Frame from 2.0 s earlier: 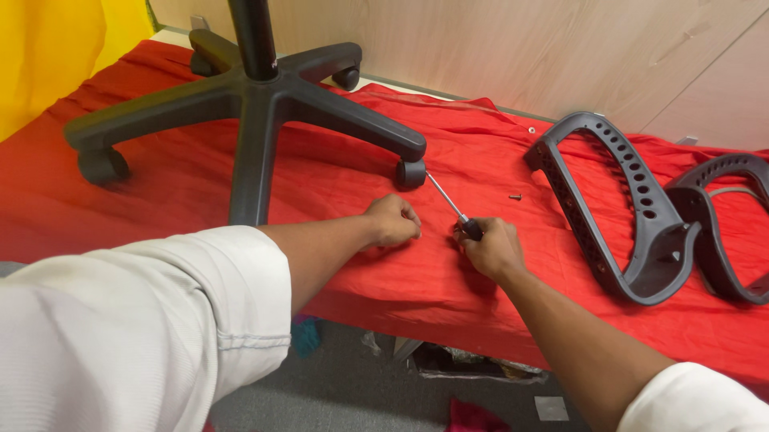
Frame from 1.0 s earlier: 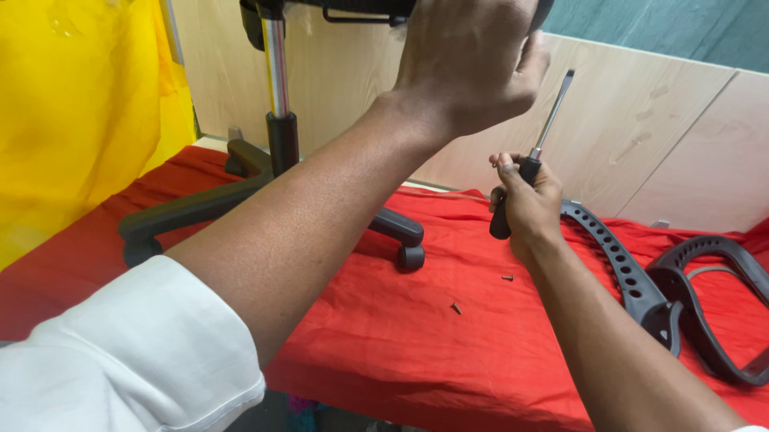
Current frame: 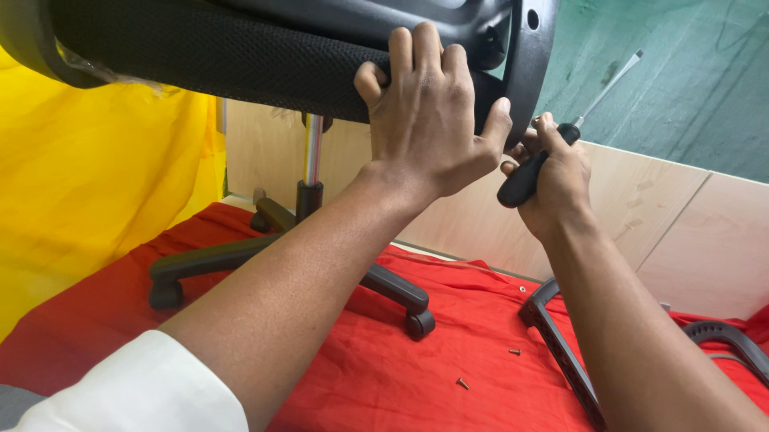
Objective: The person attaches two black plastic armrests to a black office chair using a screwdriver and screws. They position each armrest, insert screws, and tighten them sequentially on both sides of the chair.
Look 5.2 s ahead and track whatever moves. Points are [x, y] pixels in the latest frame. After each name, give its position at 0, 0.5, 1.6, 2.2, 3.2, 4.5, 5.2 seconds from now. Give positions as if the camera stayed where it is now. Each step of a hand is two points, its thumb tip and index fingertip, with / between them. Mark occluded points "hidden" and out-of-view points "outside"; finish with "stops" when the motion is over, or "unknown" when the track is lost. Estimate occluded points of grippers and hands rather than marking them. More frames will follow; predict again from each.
black-handled screwdriver: [568, 132] [566, 89] [572, 78] [566, 84] [592, 77] [577, 4] outside
black office chair: [300, 66] [293, 53] [286, 45] [282, 36] [280, 38] [263, 21] [262, 22]
small metal screw: [535, 121] hidden [569, 43] [566, 47] [560, 48] [505, 22] [503, 14]
left hand: [496, 110]/[450, 77] [515, 114]/[444, 84] outside/[499, 35] [517, 43]/[505, 75] [512, 49]/[486, 75] [508, 44]/[478, 66] [506, 49]/[476, 69]
right hand: [549, 116]/[534, 123] [563, 56]/[531, 51] [588, 31]/[568, 48] [585, 38]/[562, 53] [573, 36]/[561, 48] [514, 20]/[513, 25] [509, 16]/[511, 19]

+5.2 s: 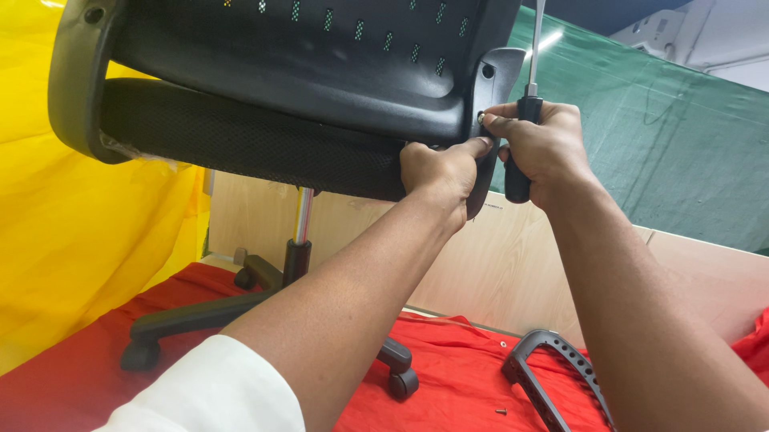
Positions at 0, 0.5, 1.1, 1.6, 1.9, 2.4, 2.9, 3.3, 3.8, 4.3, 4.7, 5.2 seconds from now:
black-handled screwdriver: [530, 102] [521, 103] [525, 126] [518, 140] [516, 162] [527, 166] [561, 152] [553, 151] [547, 125] [556, 124] [539, 129] [532, 122]
black office chair: [291, 118] [293, 119] [295, 123] [298, 122] [303, 120] [300, 125] [293, 124] [288, 123] [280, 115] [284, 116] [289, 115] [297, 103]
left hand: [487, 143]/[463, 155] [489, 146]/[467, 154] [488, 148]/[467, 157] [492, 146]/[468, 157] [490, 149]/[462, 160] [493, 150]/[462, 162] [489, 149]/[453, 160] [486, 148]/[446, 157] [489, 145]/[451, 158] [496, 149]/[455, 161] [488, 144]/[451, 158] [488, 137]/[447, 155]
right hand: [487, 118]/[488, 120] [484, 120]/[489, 124] [484, 120]/[498, 144] [502, 143]/[499, 158] [511, 181]/[497, 178] [541, 178]/[541, 171] [595, 163]/[595, 145] [599, 135]/[585, 138] [596, 123]/[607, 117] [581, 131]/[604, 111] [558, 152]/[581, 112] [562, 115]/[590, 109]

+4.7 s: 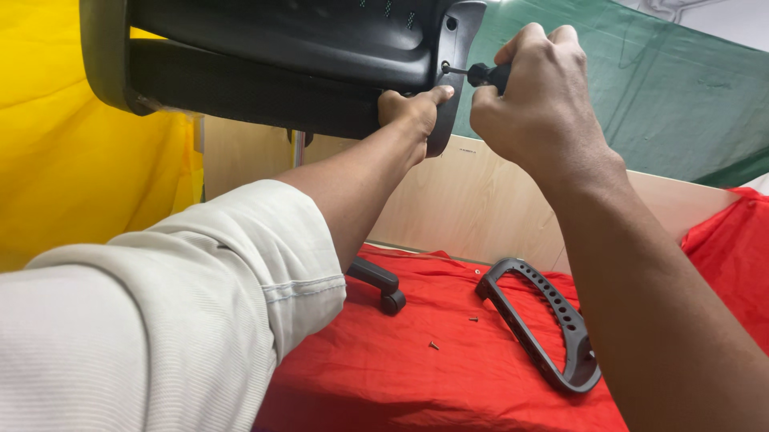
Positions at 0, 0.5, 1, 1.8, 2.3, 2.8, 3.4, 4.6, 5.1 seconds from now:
black-handled screwdriver: [483, 74] [476, 69] [474, 61] [483, 57] [498, 60] [501, 56] [498, 54] [489, 50] [482, 55]
black office chair: [286, 70] [292, 59] [294, 59] [282, 51] [289, 50] [287, 52] [289, 49] [293, 45] [285, 45]
left hand: [452, 90]/[424, 104] [451, 84]/[420, 101] [450, 85]/[418, 102] [445, 83]/[413, 98] [448, 81]/[418, 94] [444, 82]/[416, 94] [447, 82]/[413, 91] [435, 78]/[409, 91] [432, 76]/[401, 84]
right hand: [495, 92]/[514, 60] [495, 62]/[519, 57] [488, 52]/[516, 37] [508, 39]/[527, 29] [504, 54]/[534, 17] [514, 52]/[533, 26] [518, 51]/[533, 32] [510, 35]/[523, 31] [509, 37]/[511, 48]

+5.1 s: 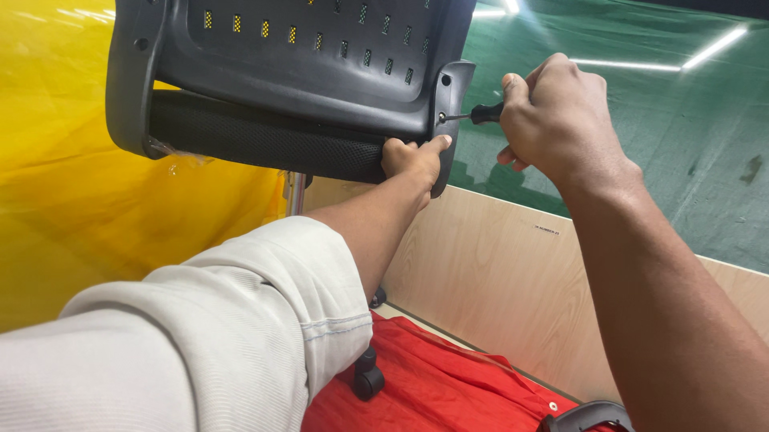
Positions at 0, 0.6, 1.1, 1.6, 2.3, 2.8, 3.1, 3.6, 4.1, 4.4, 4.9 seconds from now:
right hand: [512, 92]/[525, 105] [508, 98]/[527, 94] [514, 96]/[533, 97] [509, 102]/[533, 75] [514, 101]/[541, 66] [519, 96]/[542, 100] [516, 94]/[534, 100] [516, 95]/[542, 62] [517, 97]/[538, 103] [522, 100]/[538, 97] [517, 95]/[543, 79]

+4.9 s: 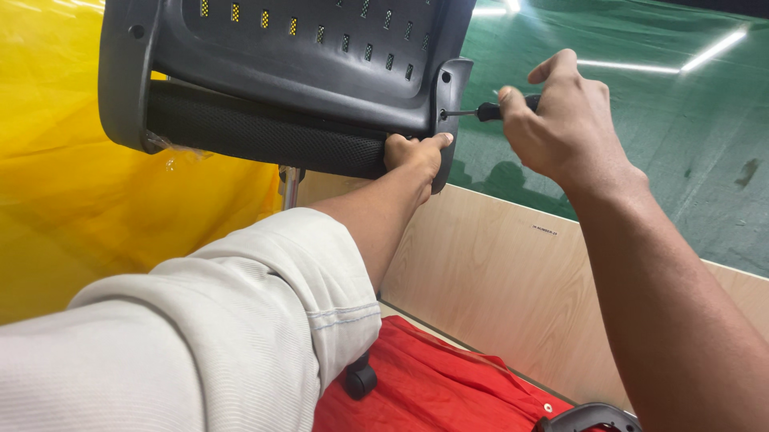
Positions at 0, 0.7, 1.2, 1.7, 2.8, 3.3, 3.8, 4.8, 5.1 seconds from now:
right hand: [518, 93]/[544, 78] [511, 94]/[537, 72] [514, 100]/[536, 82] [516, 94]/[537, 111] [508, 110]/[534, 96] [519, 97]/[535, 119] [512, 109]/[527, 121] [515, 117]/[540, 104] [525, 100]/[539, 123]

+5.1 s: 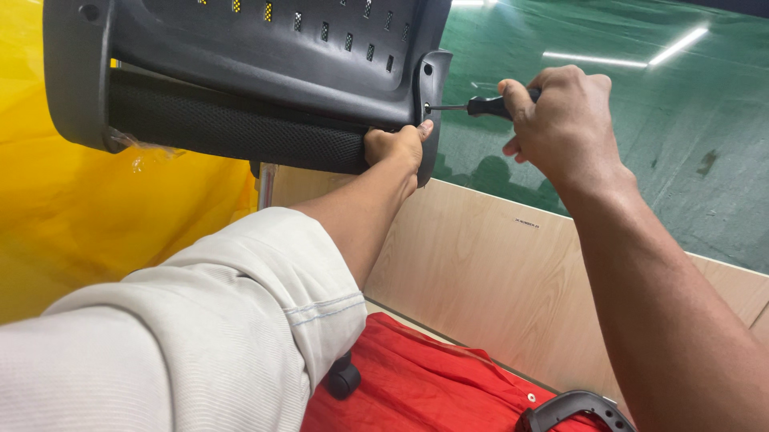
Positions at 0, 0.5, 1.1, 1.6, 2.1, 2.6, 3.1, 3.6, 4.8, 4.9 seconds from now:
right hand: [506, 95]/[521, 119] [505, 91]/[518, 123] [495, 98]/[518, 76] [495, 86]/[510, 112] [502, 91]/[512, 105] [502, 96]/[515, 100] [506, 89]/[517, 101] [491, 102]/[508, 95] [485, 92]/[506, 89] [488, 102]/[507, 75]

